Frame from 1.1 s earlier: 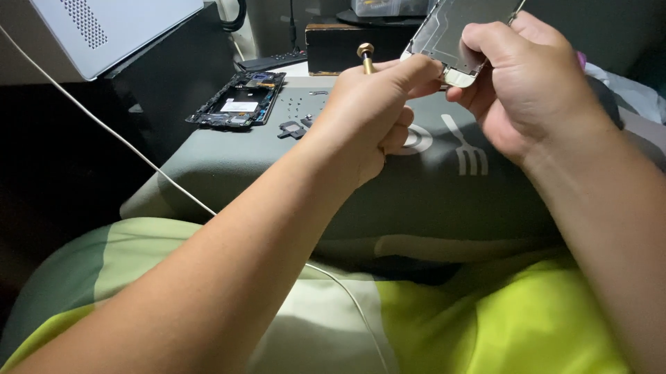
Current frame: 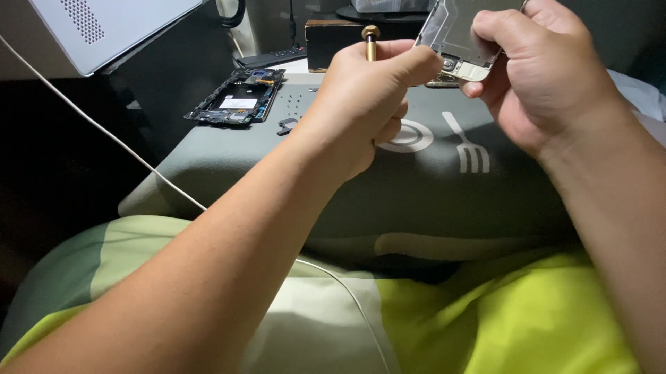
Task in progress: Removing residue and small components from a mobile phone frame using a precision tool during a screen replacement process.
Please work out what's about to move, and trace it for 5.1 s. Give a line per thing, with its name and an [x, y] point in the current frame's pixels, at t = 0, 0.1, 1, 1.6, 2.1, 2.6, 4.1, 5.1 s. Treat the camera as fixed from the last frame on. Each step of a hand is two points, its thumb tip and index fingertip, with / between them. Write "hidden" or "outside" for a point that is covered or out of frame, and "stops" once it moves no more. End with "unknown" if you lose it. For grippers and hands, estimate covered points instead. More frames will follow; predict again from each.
white phone screen assembly with metal backplate: [466, 29] [466, 29] [454, 26] [458, 27] [453, 27] [451, 28] [464, 16] [476, 18]
gold precision screwdriver: [371, 48] [370, 46] [366, 51] [367, 48] [366, 46] [368, 46] [377, 55] [388, 59]
left hand: [434, 61]/[427, 51] [430, 62]/[429, 52] [417, 72]/[405, 73] [417, 50]/[405, 62] [414, 56]/[405, 66] [412, 61]/[409, 73] [431, 64]/[420, 72] [433, 81]/[418, 77]
right hand: [476, 31]/[509, 31] [476, 30]/[512, 31] [466, 20]/[482, 20] [468, 22]/[492, 23] [463, 19]/[482, 26] [460, 16]/[467, 17] [455, 33]/[461, 15] [464, 38]/[455, 20]

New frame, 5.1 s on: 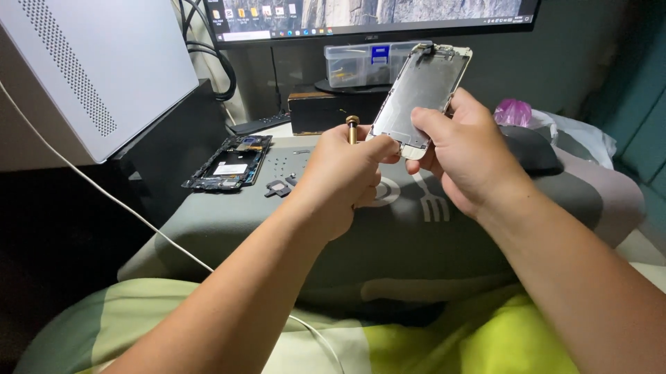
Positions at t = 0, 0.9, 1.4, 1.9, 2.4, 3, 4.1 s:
white phone screen assembly with metal backplate: [421, 98] [437, 122] [430, 127] [433, 129] [430, 128] [424, 125] [417, 122]
gold precision screwdriver: [353, 133] [314, 93] [292, 85] [288, 89] [292, 116] [295, 101] [359, 119]
left hand: [391, 150]/[379, 145] [340, 106]/[315, 114] [322, 91]/[306, 106] [309, 101]/[324, 108] [278, 127]/[278, 131] [313, 116]/[308, 127] [380, 139]/[386, 136]
right hand: [413, 114]/[407, 98] [437, 123]/[445, 127] [427, 133]/[423, 132] [429, 140]/[423, 134] [432, 139]/[416, 137] [412, 146]/[434, 125] [391, 144]/[412, 119]

